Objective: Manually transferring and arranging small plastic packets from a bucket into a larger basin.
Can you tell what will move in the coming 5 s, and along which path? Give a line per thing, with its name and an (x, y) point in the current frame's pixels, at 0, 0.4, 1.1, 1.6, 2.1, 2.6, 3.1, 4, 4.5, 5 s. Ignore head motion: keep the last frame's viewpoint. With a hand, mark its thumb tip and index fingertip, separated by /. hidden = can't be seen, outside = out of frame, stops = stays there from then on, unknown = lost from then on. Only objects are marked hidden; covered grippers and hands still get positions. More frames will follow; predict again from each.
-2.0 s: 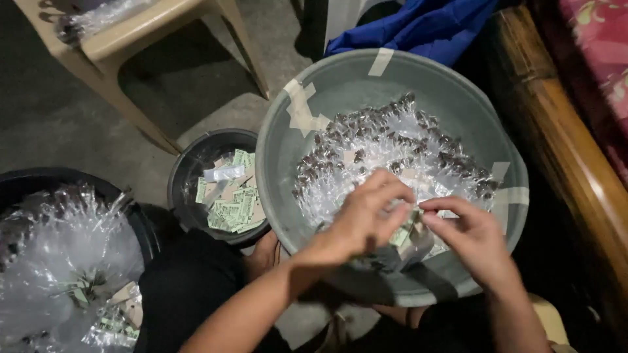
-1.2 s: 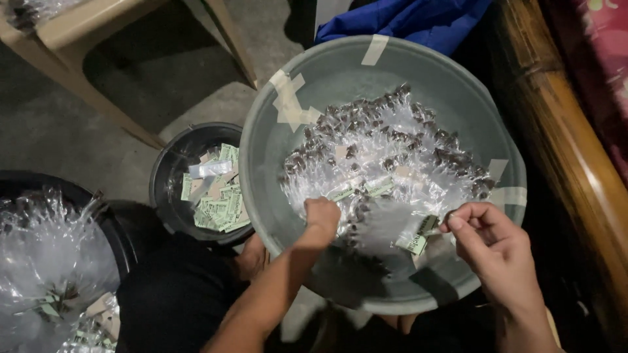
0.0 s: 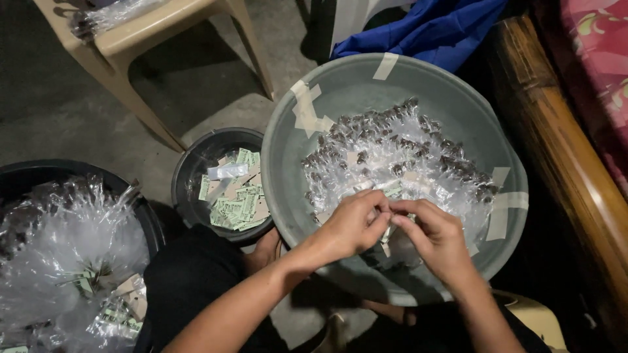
large bundle of clear plastic packets: (391, 247) (403, 247) (398, 222) (391, 221) (387, 248) (393, 247) (411, 247) (387, 221) (392, 247) (397, 254)
clear plastic packet with card label: hidden hidden (332, 193) (338, 174) (383, 209) (388, 226) hidden hidden hidden hidden
clear plastic packet with card label: hidden hidden hidden hidden hidden hidden hidden (362, 163) (393, 214) (395, 228)
left hand: (387, 219)/(387, 215) (414, 216)/(418, 211) (333, 203)/(328, 206) (320, 172)/(317, 173) (378, 209)/(385, 200) (387, 218)/(389, 215) (425, 220)/(425, 201) (351, 173)/(357, 170) (391, 217)/(397, 202) (388, 223)/(392, 224)
right hand: (391, 219)/(390, 208) (438, 227)/(432, 214) (444, 218)/(440, 215) (429, 215)/(426, 212) (390, 212)/(391, 212) (395, 219)/(393, 214) (448, 231)/(446, 228) (417, 218)/(416, 214) (400, 210)/(401, 209) (399, 242)/(407, 230)

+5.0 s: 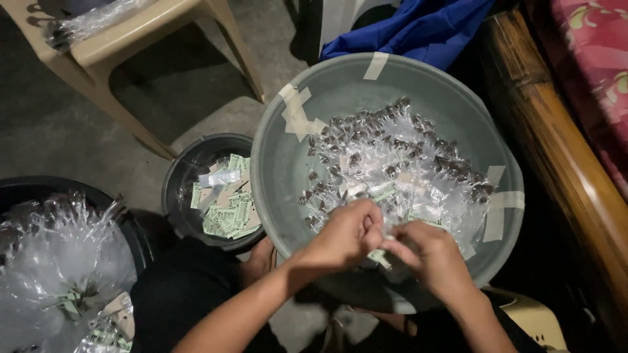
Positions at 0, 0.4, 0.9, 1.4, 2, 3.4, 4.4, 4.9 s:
large bundle of clear plastic packets: (383, 263) (398, 260) (397, 237) (391, 235) (377, 250) (393, 259) (387, 231) (385, 239)
clear plastic packet with card label: hidden hidden hidden (366, 169) (378, 193) hidden hidden hidden
clear plastic packet with card label: hidden hidden hidden hidden hidden hidden (349, 182) (390, 202)
left hand: (373, 231)/(377, 233) (419, 233)/(417, 225) (376, 199)/(380, 192) (355, 176)/(360, 171) (361, 199)/(367, 188) (406, 220)/(411, 213) (348, 184)/(346, 184) (386, 193)/(385, 195)
right hand: (385, 250)/(394, 237) (428, 239)/(424, 236) (436, 241)/(429, 239) (432, 222)/(431, 218) (390, 212)/(392, 212) (416, 227)/(413, 215) (443, 238)/(435, 227) (422, 198)/(422, 195)

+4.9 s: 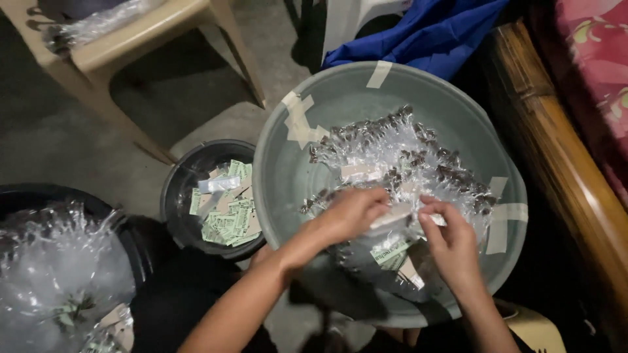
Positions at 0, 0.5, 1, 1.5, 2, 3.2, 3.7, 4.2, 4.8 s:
large bundle of clear plastic packets: (383, 257) (378, 268) (378, 275) (378, 274) (373, 267) (360, 249) (383, 268) (333, 239) (367, 263)
clear plastic packet with card label: (390, 218) (380, 226) (383, 230) (380, 240) hidden hidden hidden hidden hidden
left hand: (386, 209)/(385, 211) (378, 229)/(377, 220) (378, 230)/(386, 221) (380, 233)/(378, 228) (377, 220)/(379, 217) (384, 221)/(391, 218) (390, 241)/(397, 222) (373, 235)/(378, 234) (361, 210)/(370, 212)
right hand: (422, 216)/(422, 213) (399, 225)/(398, 221) (388, 226)/(390, 229) (381, 234)/(380, 226) (383, 244)/(383, 221) (385, 227)/(384, 218) (406, 213)/(420, 208) (384, 238)/(382, 232) (382, 230)/(386, 230)

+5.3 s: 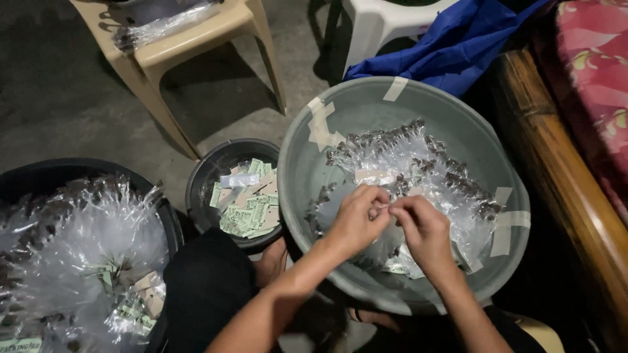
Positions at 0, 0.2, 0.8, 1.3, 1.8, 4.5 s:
large bundle of clear plastic packets: (363, 230) (366, 229) (371, 240) (368, 236) (368, 243) outside
left hand: (386, 214)/(388, 204) (394, 211)/(397, 211) (388, 210)/(391, 203) (386, 214)/(386, 204) (380, 224)/(382, 215) (102, 342)/(113, 328)
right hand: (391, 209)/(392, 211) (404, 202)/(404, 201) (395, 207)/(392, 205) (387, 218)/(384, 214) (391, 219)/(388, 218) (421, 200)/(423, 196)

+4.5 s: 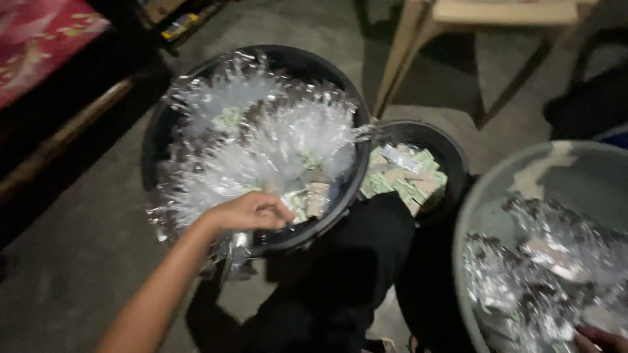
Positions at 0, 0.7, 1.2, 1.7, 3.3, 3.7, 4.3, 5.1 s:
large bundle of clear plastic packets: (221, 196) (210, 187) (208, 167) (219, 178) (209, 187) (209, 187) (209, 187) hidden
thin clear plastic tie strip: hidden hidden hidden hidden hidden (412, 162) outside outside
left hand: (279, 225)/(286, 219) (206, 227)/(203, 225) (169, 167)/(162, 161) (187, 155)/(184, 165) (395, 160)/(381, 162) (418, 151)/(414, 154) outside outside

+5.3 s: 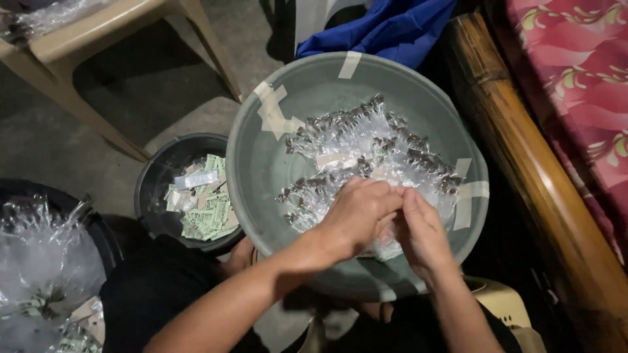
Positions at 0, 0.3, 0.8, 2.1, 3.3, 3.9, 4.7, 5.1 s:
small bundle of clear plastic packets: hidden hidden (413, 202) (378, 211) (413, 223) (448, 201) (408, 210) (416, 201)
thin clear plastic tie strip: (400, 199) (408, 204) (487, 193) (379, 197) (446, 194) (492, 197) (423, 173) (436, 187)
left hand: (400, 217)/(403, 210) (401, 210)/(396, 209) (409, 200)/(414, 195) (367, 204)/(376, 192) (441, 187)/(452, 181) (372, 172)/(380, 160) (411, 181)/(418, 175) (412, 155)/(419, 153)
right hand: (415, 191)/(388, 189) (414, 212)/(414, 203) (481, 189)/(486, 184) (377, 202)/(380, 201) (457, 198)/(448, 189) (541, 181)/(541, 174) (426, 182)/(428, 171) (443, 197)/(448, 186)

